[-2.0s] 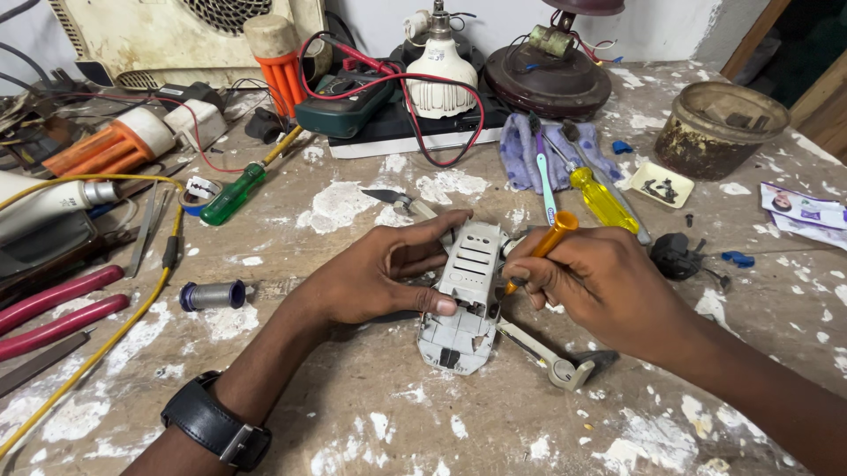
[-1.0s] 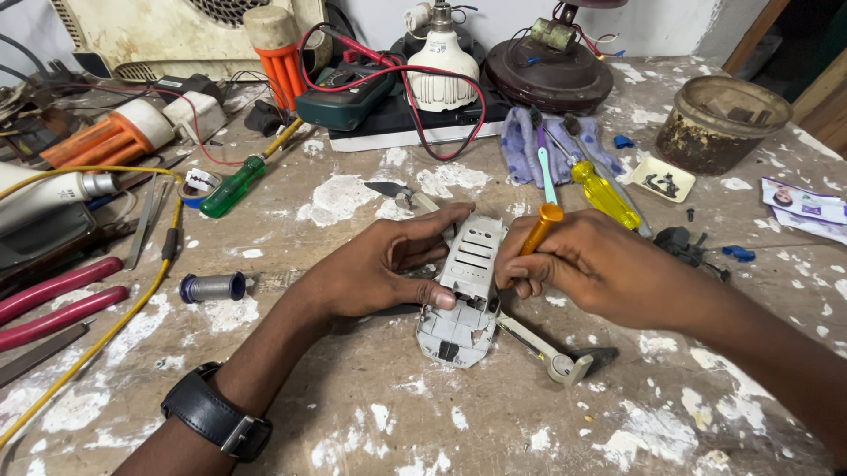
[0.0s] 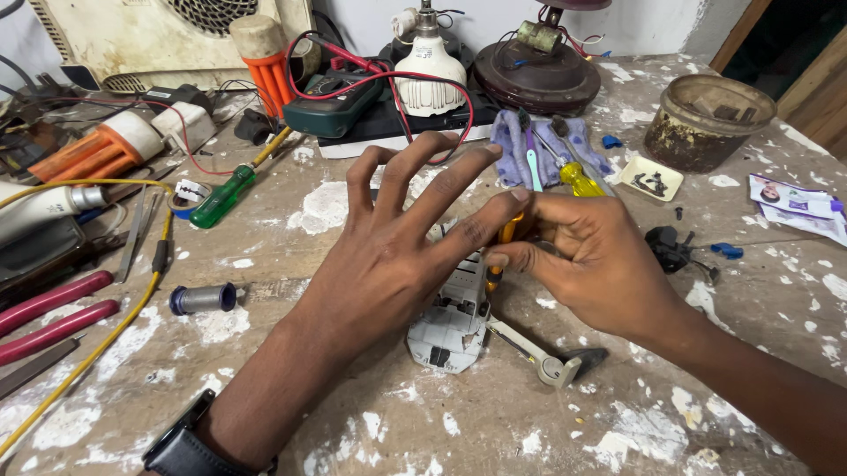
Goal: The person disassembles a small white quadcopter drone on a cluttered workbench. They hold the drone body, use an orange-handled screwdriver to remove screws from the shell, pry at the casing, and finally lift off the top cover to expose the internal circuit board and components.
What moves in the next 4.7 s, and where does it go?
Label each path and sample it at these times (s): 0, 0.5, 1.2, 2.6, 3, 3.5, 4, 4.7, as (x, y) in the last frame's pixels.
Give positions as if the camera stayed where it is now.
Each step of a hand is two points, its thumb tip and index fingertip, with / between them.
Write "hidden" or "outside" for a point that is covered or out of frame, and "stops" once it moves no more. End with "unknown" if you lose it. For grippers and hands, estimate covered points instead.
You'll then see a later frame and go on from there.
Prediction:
left hand: (443, 240)/(519, 195) (436, 247)/(522, 201) (452, 256)/(531, 202) (440, 249)/(513, 188) (440, 247)/(516, 190) (448, 254)/(517, 190) stops
right hand: (500, 258)/(487, 235) (497, 261)/(492, 239) (512, 264)/(490, 251) (501, 268)/(484, 250) (498, 262)/(484, 258) (497, 269)/(481, 239) (492, 267)/(483, 229) (511, 259)/(490, 239)

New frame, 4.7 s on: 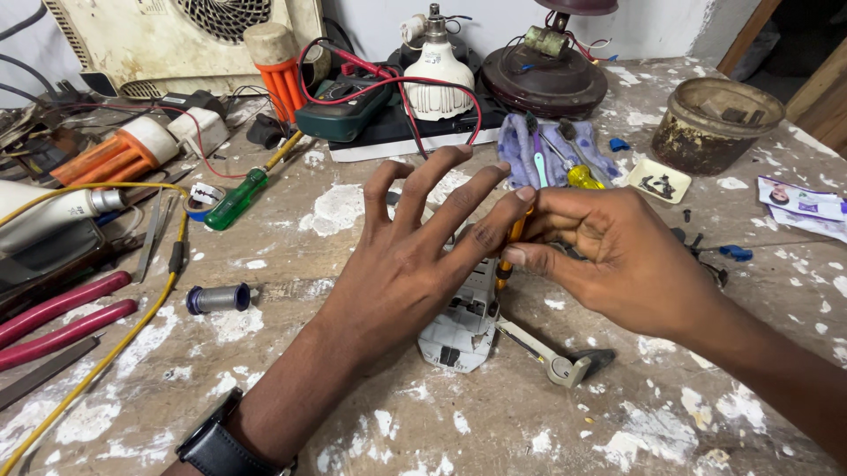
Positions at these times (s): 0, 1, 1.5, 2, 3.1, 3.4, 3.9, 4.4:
small white quadcopter drone: (470, 288) (467, 287) (467, 287) (464, 287) (459, 286) (451, 286) (433, 288) (425, 289)
orange-handled precision screwdriver: (511, 243) (517, 236) (525, 218) (524, 291) (548, 251) (609, 239) (700, 277) (695, 288)
left hand: (457, 253)/(527, 188) (462, 241)/(466, 196) (454, 237)/(463, 221) (452, 240)/(460, 217) (445, 238)/(454, 219) (437, 240)/(448, 220) (423, 244)/(433, 220) (416, 245)/(423, 217)
right hand: (519, 261)/(498, 241) (516, 245)/(499, 222) (511, 242)/(507, 233) (524, 317)/(497, 295) (532, 275)/(523, 271) (596, 268)/(573, 263) (689, 324)/(681, 307) (681, 330)/(673, 307)

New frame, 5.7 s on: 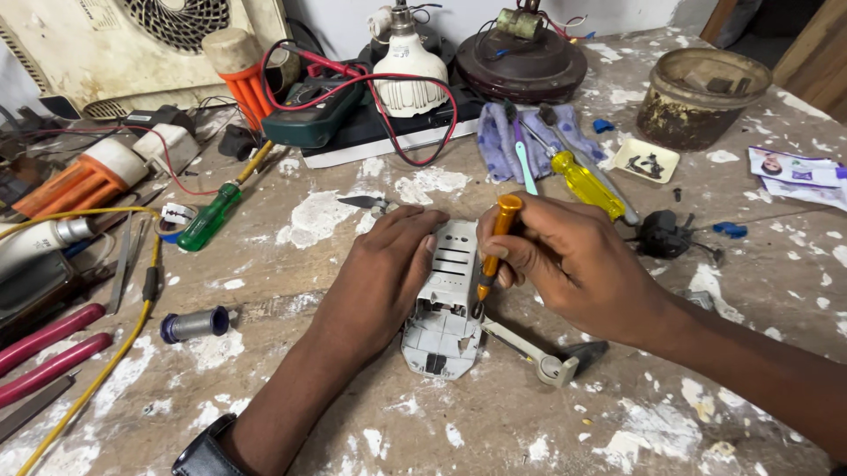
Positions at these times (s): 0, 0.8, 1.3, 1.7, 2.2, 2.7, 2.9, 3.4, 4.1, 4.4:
orange-handled precision screwdriver: (495, 249) (497, 249) (488, 257) (482, 269) (486, 263) (486, 261) (476, 271) (493, 254) stops
right hand: (490, 249)/(488, 244) (494, 252)/(489, 249) (480, 271)/(492, 254) (474, 295)/(458, 274) (467, 284)/(470, 224) (488, 274)/(472, 214) (473, 291)/(456, 243) (485, 270)/(486, 220) (495, 269)/(486, 220) (484, 266)/(488, 217)

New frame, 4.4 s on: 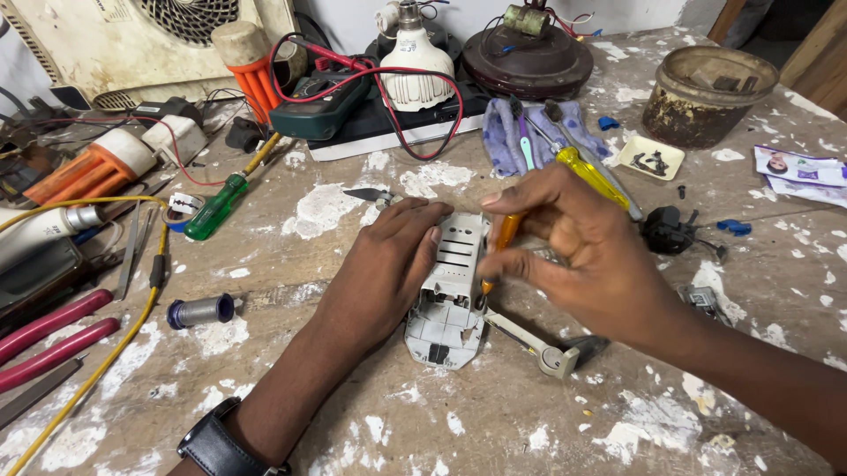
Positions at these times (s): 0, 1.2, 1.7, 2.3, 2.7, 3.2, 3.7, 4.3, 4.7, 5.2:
right hand: (487, 259)/(492, 210) (465, 299)/(454, 220) (478, 272)/(472, 198) (474, 271)/(461, 215) (477, 293)/(462, 218) (481, 292)/(466, 211) (478, 261)/(459, 199) (488, 259)/(465, 195) (482, 283)/(467, 204) (485, 257)/(467, 199)

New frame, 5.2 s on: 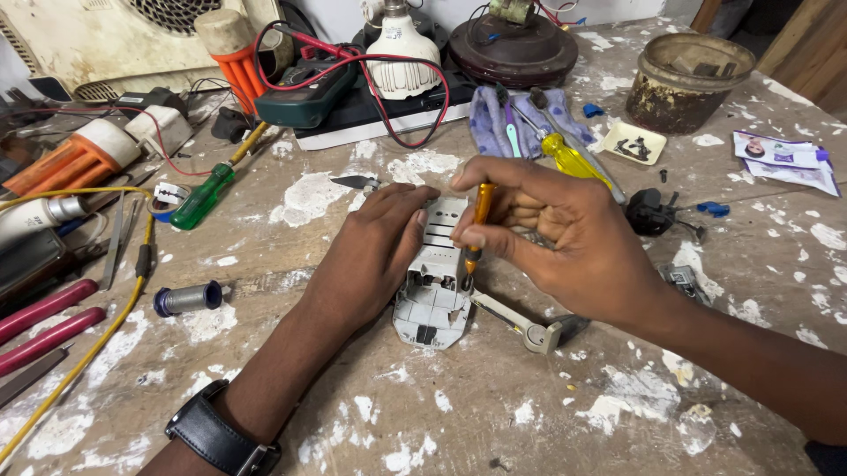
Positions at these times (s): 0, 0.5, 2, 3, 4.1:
small white quadcopter drone: (439, 264) (440, 264) (436, 265) (416, 267) (439, 267)
orange-handled precision screwdriver: (478, 226) (503, 201) (599, 205) (635, 238) (531, 277)
left hand: (421, 218)/(432, 194) (421, 219)/(432, 195) (415, 218)/(426, 195) (400, 222)/(409, 197) (471, 304)/(463, 208)
right hand: (472, 241)/(453, 184) (500, 213)/(471, 167) (642, 255)/(643, 247) (690, 286)/(678, 279) (539, 334)/(546, 312)

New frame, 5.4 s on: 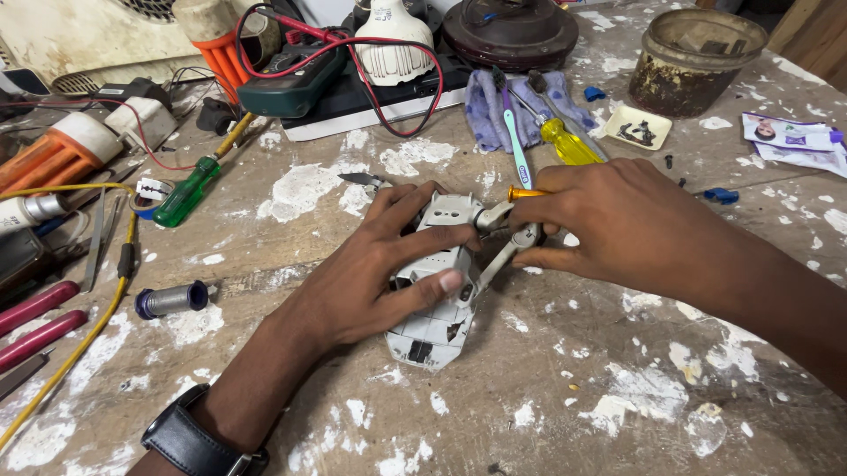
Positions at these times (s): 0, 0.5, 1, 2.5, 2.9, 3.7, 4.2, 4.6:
small white quadcopter drone: (441, 271) (432, 274) (429, 265) (442, 238) (441, 228) (443, 220) (436, 225) (437, 226)
orange-handled precision screwdriver: (545, 196) (513, 240) (500, 242) (550, 203) (556, 190) (546, 197) (532, 210) (545, 222)
left hand: (456, 288)/(468, 235) (426, 288)/(463, 237) (430, 273)/(457, 227) (452, 283)/(463, 214) (444, 281)/(447, 249) (469, 281)/(444, 255) (459, 283)/(417, 271) (462, 284)/(414, 269)
right hand: (526, 269)/(518, 223) (512, 305)/(489, 267) (497, 296)/(493, 258) (544, 250)/(518, 222) (528, 234)/(534, 208) (509, 243)/(519, 224) (510, 257)/(520, 231) (519, 273)/(523, 240)

